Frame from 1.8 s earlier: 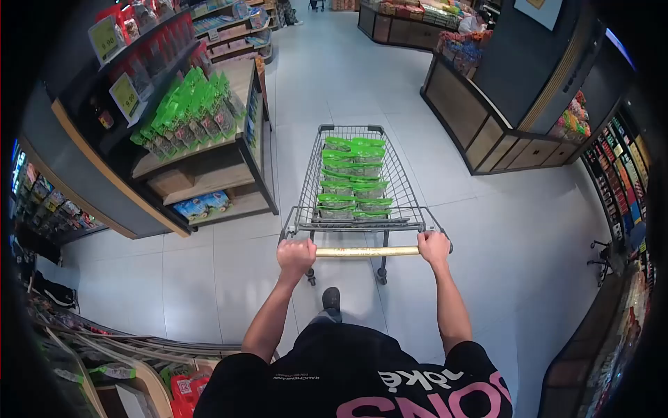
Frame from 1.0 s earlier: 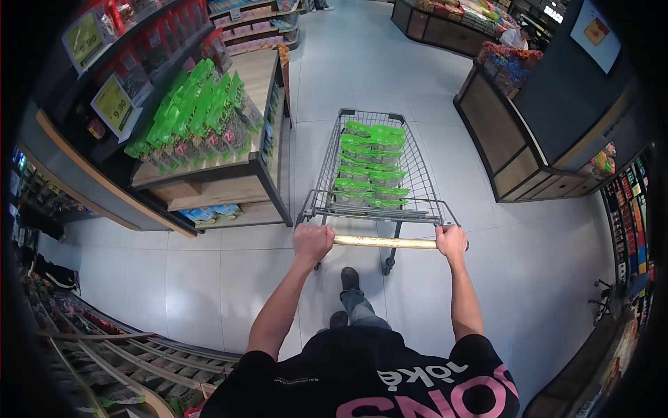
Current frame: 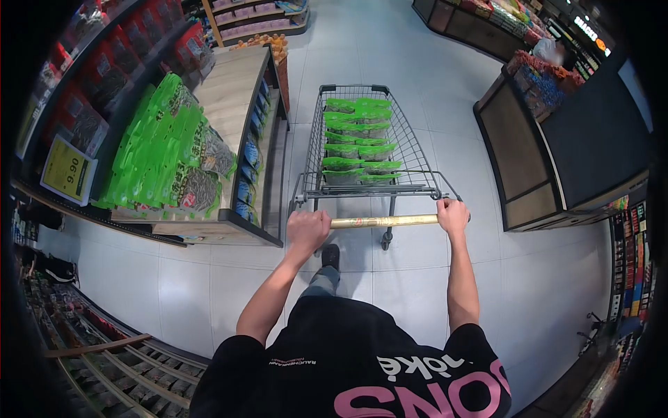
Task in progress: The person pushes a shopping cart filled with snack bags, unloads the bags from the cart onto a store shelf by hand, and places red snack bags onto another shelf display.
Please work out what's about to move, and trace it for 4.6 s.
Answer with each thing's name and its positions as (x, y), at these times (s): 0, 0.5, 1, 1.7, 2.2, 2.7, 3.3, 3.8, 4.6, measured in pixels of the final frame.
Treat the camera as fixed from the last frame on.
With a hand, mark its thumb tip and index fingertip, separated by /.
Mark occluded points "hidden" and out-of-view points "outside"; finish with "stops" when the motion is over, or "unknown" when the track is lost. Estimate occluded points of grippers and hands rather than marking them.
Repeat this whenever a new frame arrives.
wire shopping cart: (363, 156) (352, 97) (380, 72) (391, 66) (374, 71) (370, 62) (372, 55) (361, 58) (358, 58)
left hand: (324, 212)/(318, 223) (332, 160)/(324, 170) (394, 144)/(380, 147) (370, 101)/(370, 92) (343, 104)/(346, 100) (340, 100)/(340, 101) (340, 102)/(339, 104) (334, 101)/(334, 104) (330, 102)/(331, 104)
right hand: (442, 200)/(444, 206) (436, 157)/(440, 165) (462, 114)/(465, 113) (454, 114)/(466, 107) (470, 112)/(479, 115) (468, 94)/(475, 100) (461, 76)/(467, 83) stops

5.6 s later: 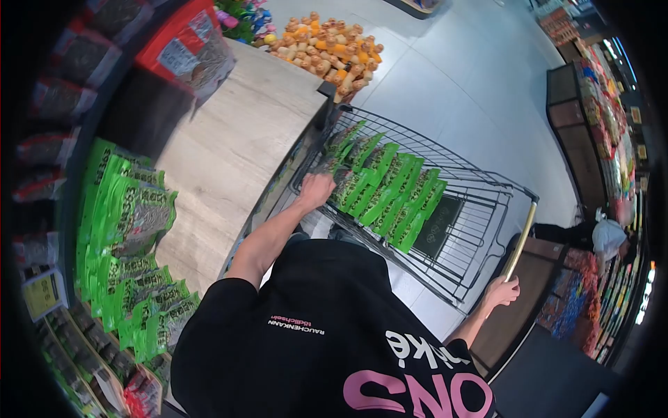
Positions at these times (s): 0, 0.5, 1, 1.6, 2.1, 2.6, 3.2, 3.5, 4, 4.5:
wire shopping cart: (420, 209) (234, 244) stops
green sunflower seed bag: (327, 170) (326, 179) (241, 188) (150, 240) (143, 253) (140, 251) stops
left hand: (333, 183)/(327, 184) (337, 203)/(339, 203) (231, 227)/(200, 223) (175, 261)/(185, 253) (165, 261)/(174, 258) (166, 257)/(172, 256) (171, 255)/(173, 254) (194, 242)/(191, 235) (241, 199)/(238, 188) (244, 197)/(240, 189)
right hand: (507, 276)/(517, 276) (344, 210)/(358, 184) (269, 199)/(265, 187) (168, 239)/(166, 233) (157, 248)/(153, 242) (154, 246)/(150, 236) (157, 238)/(154, 228) (218, 211)/(219, 206) (346, 175)/(351, 176) (357, 146)/(360, 147)

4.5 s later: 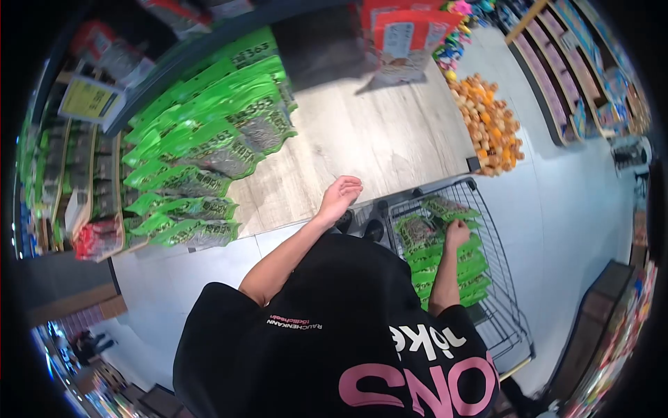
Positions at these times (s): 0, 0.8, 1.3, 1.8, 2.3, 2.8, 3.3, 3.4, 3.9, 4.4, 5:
green sunflower seed bag: (447, 210) (379, 182) (283, 174) (236, 177) (221, 179) stops
green sunflower seed bag: (416, 231) (416, 231) hidden hidden hidden hidden hidden hidden (422, 234) (423, 239) (450, 248)
left hand: (358, 192)/(359, 182) (355, 209)/(358, 182) (280, 195)/(281, 186) (250, 197)/(259, 193) (247, 199)/(250, 196) (250, 202)/(250, 199) (304, 195)/(308, 187) (336, 194)/(341, 188) (409, 230)/(413, 229) (398, 234)/(401, 233) (421, 250)/(435, 214)
right hand: (456, 219)/(456, 221) (430, 203)/(433, 199) (294, 193)/(288, 172) (246, 184)/(242, 166) (230, 185)/(227, 168) (240, 189)/(234, 169) (337, 171)/(335, 166) (386, 184)/(386, 180) (422, 249)/(431, 254) (425, 253)/(426, 257) (476, 292)/(480, 287)

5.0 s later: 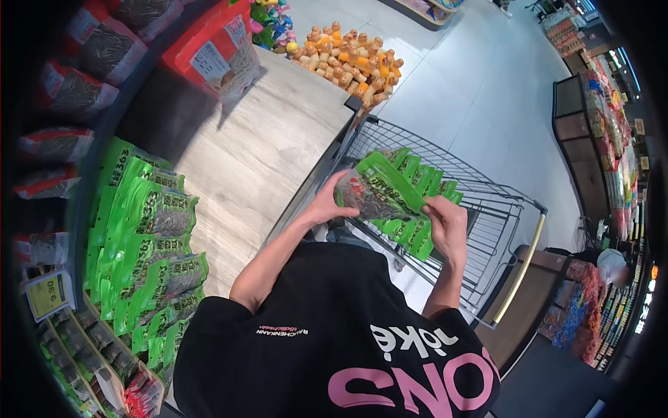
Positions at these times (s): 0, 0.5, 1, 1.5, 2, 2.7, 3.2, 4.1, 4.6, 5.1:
green sunflower seed bag: (378, 190) (328, 186) (259, 187) (213, 236) (186, 219) (179, 228) stops
green sunflower seed bag: (381, 162) (381, 162) (381, 162) (381, 162) (381, 162) (381, 162) (381, 162) (381, 162) (380, 161) (374, 177)
left hand: (357, 211)/(347, 172) (307, 214)/(296, 197) (263, 220)/(269, 197) (226, 254)/(227, 239) (203, 241)/(211, 230) (208, 246)/(208, 240) (225, 230)/(225, 219) (364, 191)/(364, 188) (352, 192)/(350, 189) (368, 188)/(369, 154)
right hand: (427, 209)/(426, 202) (362, 175)/(365, 170) (278, 167)/(279, 163) (216, 227)/(211, 218) (182, 212)/(179, 206) (173, 229)/(167, 222) (215, 199)/(206, 186) (393, 192)/(402, 186) (382, 180)/(381, 180) (416, 193)/(415, 184)

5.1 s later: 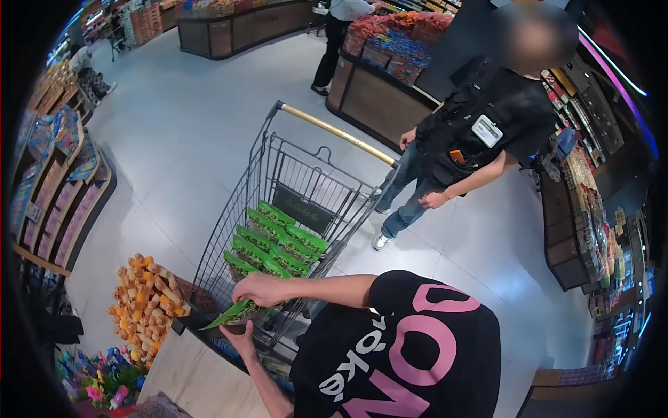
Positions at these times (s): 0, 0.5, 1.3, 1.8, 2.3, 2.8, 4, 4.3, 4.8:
green sunflower seed bag: (242, 310) (232, 382) outside outside outside outside stops
left hand: (252, 322)/(221, 317) (253, 386)/(237, 389) outside outside outside (324, 415)/outside (286, 305)/(272, 301) (279, 310)/(267, 306) (273, 323)/(262, 319)
right hand: (247, 299)/(238, 301) (204, 350)/(203, 348) outside outside outside outside (257, 276)/(254, 266) (251, 275)/(254, 272) (245, 271)/(242, 268)

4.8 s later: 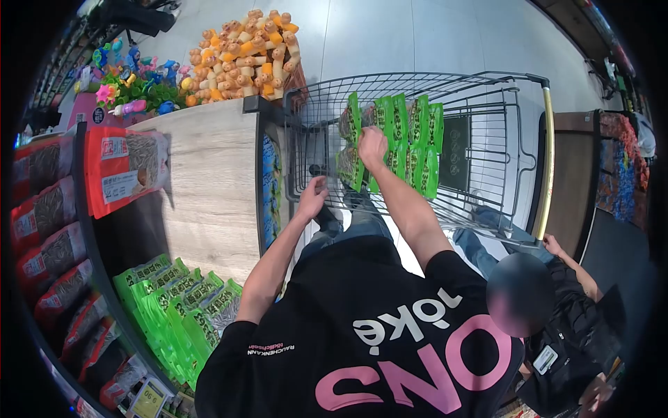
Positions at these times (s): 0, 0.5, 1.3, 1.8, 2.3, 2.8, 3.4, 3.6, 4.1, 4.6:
green sunflower seed bag: (352, 120) (340, 123) (303, 173) (210, 229) (230, 305) (233, 322) (235, 324) stops
left hand: (326, 192)/(323, 177) (327, 179)/(313, 159) (292, 208)/(279, 192) (218, 273)/(209, 270) (250, 327)/(240, 329) (258, 335)/(254, 343) (257, 328)/(256, 338) stops
right hand: (362, 131)/(363, 126) (363, 132)/(362, 129) (325, 143)/(321, 135) (221, 267)/(207, 246) (244, 322)/(229, 308) (249, 336)/(238, 322) (252, 330)/(235, 323) (252, 331)/(236, 324) (253, 326)/(238, 318) (253, 324)/(239, 316)

